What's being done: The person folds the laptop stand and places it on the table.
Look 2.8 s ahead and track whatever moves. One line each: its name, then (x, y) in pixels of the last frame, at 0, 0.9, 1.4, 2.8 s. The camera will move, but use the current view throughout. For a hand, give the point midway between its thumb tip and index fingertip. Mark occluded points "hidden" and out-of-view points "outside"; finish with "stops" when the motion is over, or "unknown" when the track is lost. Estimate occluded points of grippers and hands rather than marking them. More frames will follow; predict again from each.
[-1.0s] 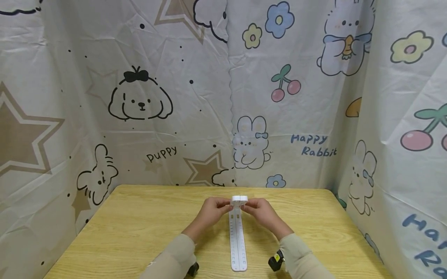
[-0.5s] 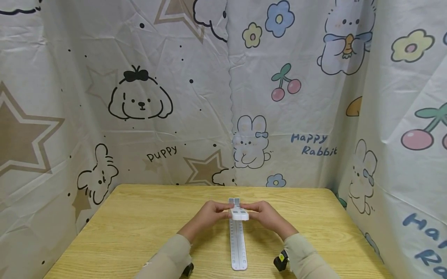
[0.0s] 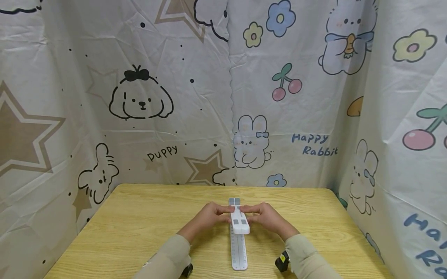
left hand: (234, 213) (234, 223) (233, 226) (233, 227)
right hand: (240, 212) (240, 222) (240, 224) (240, 225)

